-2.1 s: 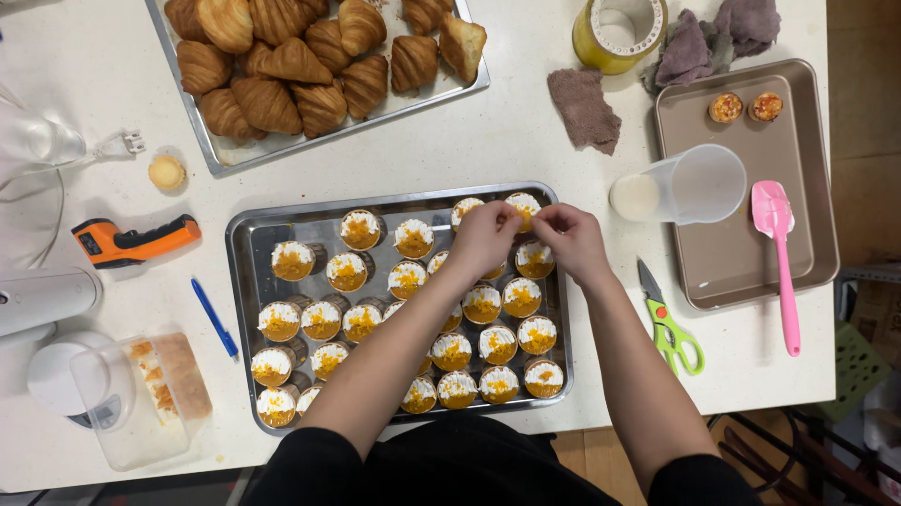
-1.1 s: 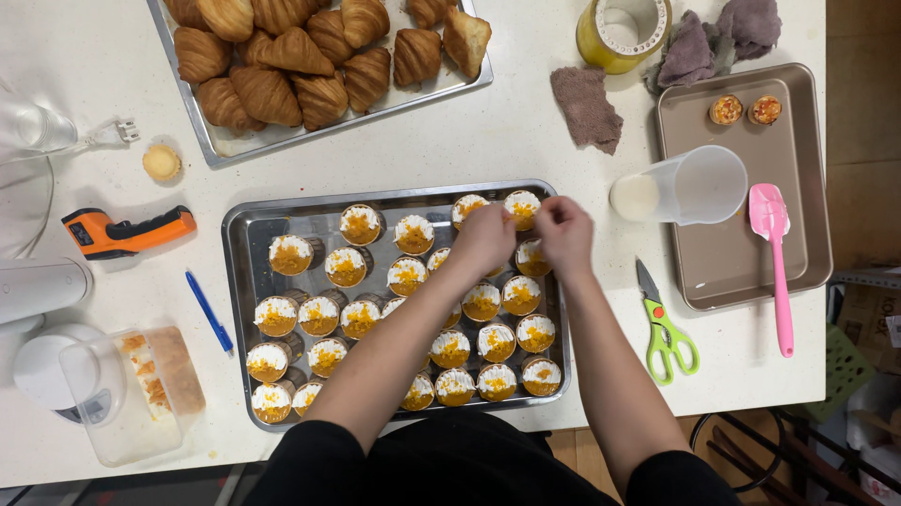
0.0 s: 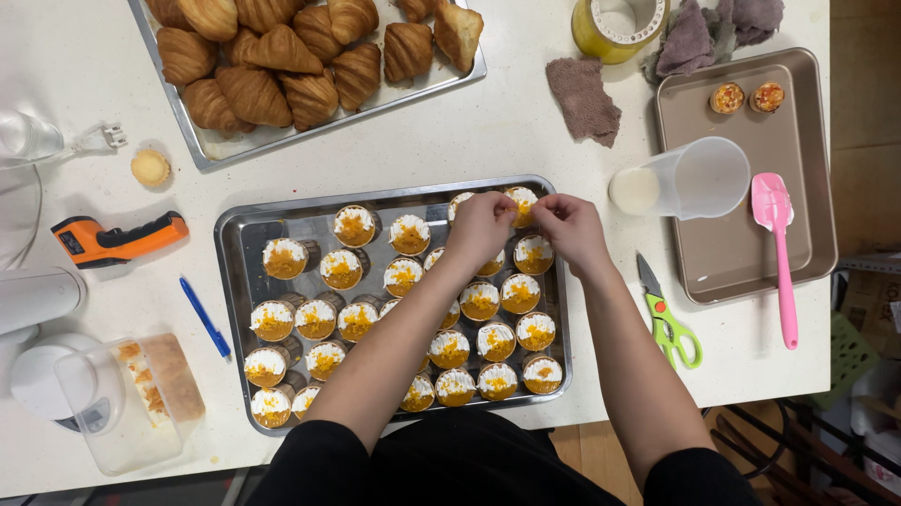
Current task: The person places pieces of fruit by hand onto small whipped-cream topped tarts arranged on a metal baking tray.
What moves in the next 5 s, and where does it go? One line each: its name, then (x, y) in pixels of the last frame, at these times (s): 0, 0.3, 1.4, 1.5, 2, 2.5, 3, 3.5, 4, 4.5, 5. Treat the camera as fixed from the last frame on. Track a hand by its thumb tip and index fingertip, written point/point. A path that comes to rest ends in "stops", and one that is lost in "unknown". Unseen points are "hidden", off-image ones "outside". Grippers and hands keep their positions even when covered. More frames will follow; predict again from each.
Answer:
small pinch of orange shredded topping: (525, 207) (521, 207) (528, 212) (526, 212) (527, 209) (522, 211) (525, 207) (523, 206) (518, 204) (516, 204) (506, 203)
right hand: (532, 206)/(531, 211) (532, 212)/(534, 208) (539, 209)/(535, 210) (535, 210)/(531, 213) (540, 210)/(538, 210) (533, 213)/(530, 207) (532, 209)/(531, 211) (535, 210)/(537, 203) (527, 208)/(530, 210) (537, 204)/(535, 194) (558, 206)/(546, 196)

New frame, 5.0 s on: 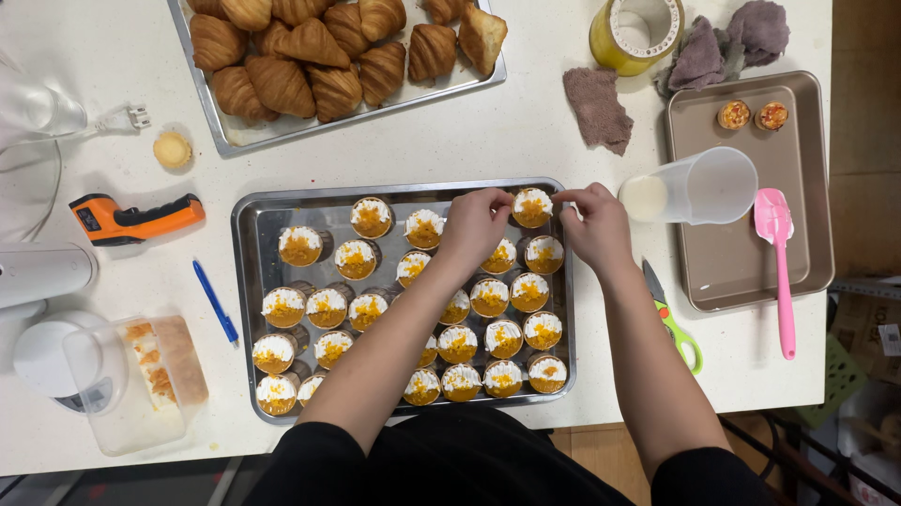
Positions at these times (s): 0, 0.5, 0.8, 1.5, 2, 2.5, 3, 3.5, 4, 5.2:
small pinch of orange shredded topping: (517, 205) (508, 203) (503, 203) hidden hidden (501, 271) (416, 342) (302, 340) (287, 287) hidden
left hand: (507, 207)/(510, 200) (501, 206)/(502, 199) (501, 204)/(503, 196) (500, 206)/(503, 198) (500, 205)/(503, 196) (489, 275)/(495, 267) (407, 351)/(413, 337) (287, 350)/(293, 335) (267, 296)/(272, 279) (176, 322)/(177, 316)
right hand: (567, 210)/(556, 200) (539, 190)/(542, 186) (523, 187)/(530, 184) (545, 201)/(548, 199) (553, 190)/(569, 192) (529, 276)/(523, 270) (421, 355)/(420, 348) (312, 344)/(312, 344) (306, 295)/(314, 294) (243, 356)/(247, 343)

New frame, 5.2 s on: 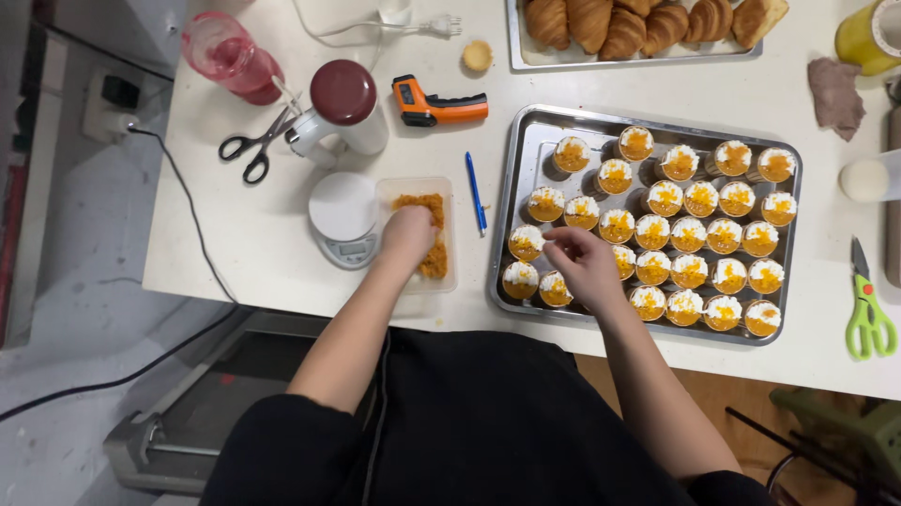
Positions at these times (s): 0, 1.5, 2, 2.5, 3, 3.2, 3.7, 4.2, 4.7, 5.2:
clump of orange shredded topping: hidden (415, 225) (433, 226) (441, 230) (446, 229) (437, 222) (468, 227) (466, 229) (468, 228) (479, 241)
left hand: (431, 231)/(428, 228) (403, 231)/(407, 228) (432, 232)/(437, 233) (437, 234)/(439, 234) (444, 235)/(445, 238) (439, 227)/(442, 231) (471, 235)/(475, 236) (470, 235)/(473, 240) (471, 234)/(474, 236) (486, 248)/(483, 246)
right hand: (547, 248)/(546, 240) (441, 224)/(439, 228) (445, 223)/(444, 225) (450, 230)/(452, 231) (470, 232)/(470, 237) (482, 221)/(480, 226) (482, 225)/(482, 232) (480, 232)/(479, 235) (485, 231)/(484, 235) (493, 246)/(496, 247)

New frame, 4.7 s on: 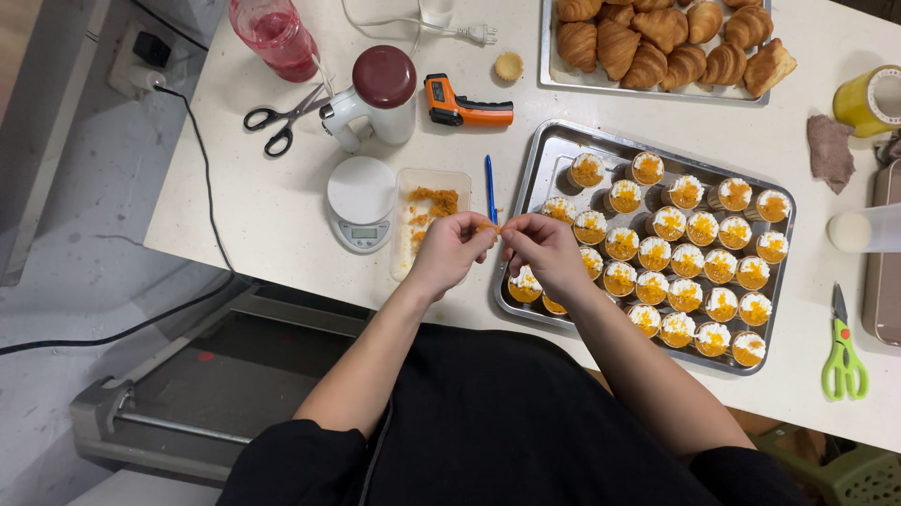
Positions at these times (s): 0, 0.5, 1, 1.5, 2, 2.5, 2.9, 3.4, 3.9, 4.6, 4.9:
clump of orange shredded topping: (491, 228) (500, 241) (501, 219) (547, 219) (543, 220) (570, 269) (585, 269) (590, 256) stops
left hand: (494, 233)/(496, 236) (507, 248)/(503, 246) (508, 226)/(509, 229) (548, 220)/(545, 218) (547, 220)/(545, 221) (566, 273)/(567, 272) (577, 268)/(577, 266) (582, 259)/(582, 256) stops
right hand: (507, 232)/(504, 236) (512, 248)/(515, 249) (561, 241)/(562, 245) (569, 235)/(569, 235) (581, 233)/(582, 232) (581, 273)/(574, 269) (599, 271)/(597, 265) (598, 259)/(600, 253) (593, 259)/(596, 252) (601, 256)/(601, 252) (597, 261)/(594, 258)

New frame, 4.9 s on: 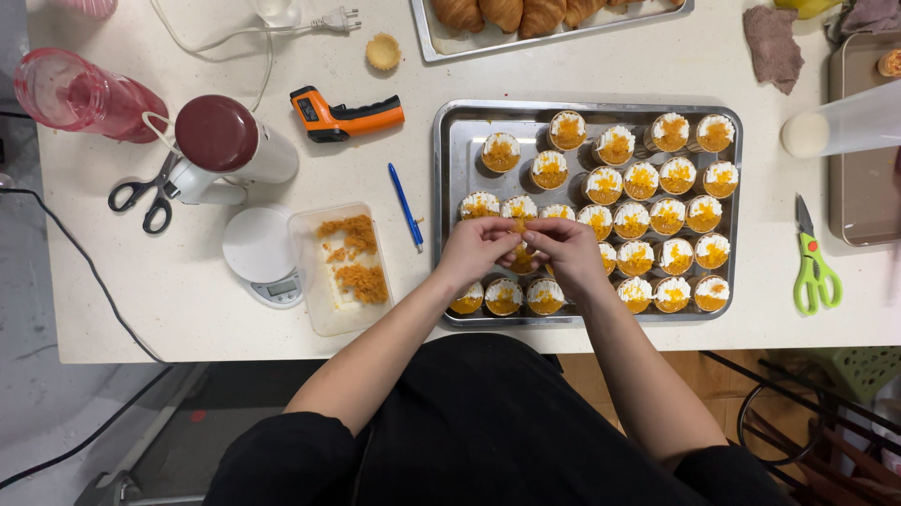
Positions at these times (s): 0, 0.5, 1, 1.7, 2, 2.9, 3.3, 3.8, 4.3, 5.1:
clump of orange shredded topping: (520, 228) (521, 226) (514, 227) (501, 230) (512, 234) (505, 235) (503, 241) (505, 243) (498, 243) (488, 239)
left hand: (515, 236)/(518, 231) (515, 236)/(518, 235) (501, 229)/(501, 227) (499, 229)/(502, 226) (509, 233)/(513, 231) (505, 234)/(507, 230) (502, 233)/(505, 229) (504, 236)/(507, 231) (499, 236)/(497, 234) (488, 233)/(486, 231)
right hand: (529, 234)/(527, 229) (535, 230)/(535, 223) (528, 222)/(528, 216) (538, 218)/(538, 210) (522, 233)/(519, 238) (535, 221)/(534, 226) (522, 214)/(525, 207) (521, 233)/(516, 241) (520, 227)/(524, 226) (500, 222)/(506, 220)

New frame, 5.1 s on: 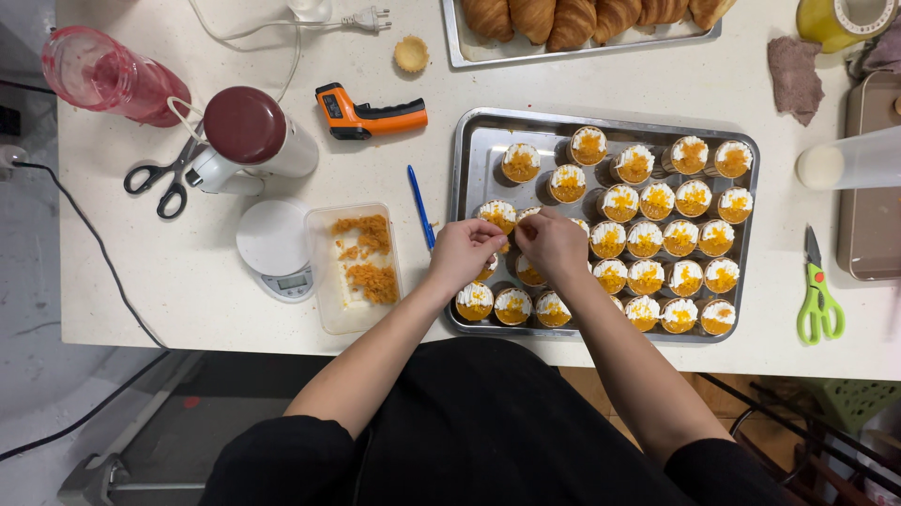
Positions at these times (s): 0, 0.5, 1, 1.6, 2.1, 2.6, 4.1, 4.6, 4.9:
right hand: (516, 229)/(522, 228) (534, 238)/(535, 234) (551, 237)/(548, 230) (539, 246)/(559, 244) (551, 241)/(556, 230) (575, 232)/(583, 217) (552, 218)/(560, 219) (554, 224)/(548, 213) (562, 222)/(553, 209)

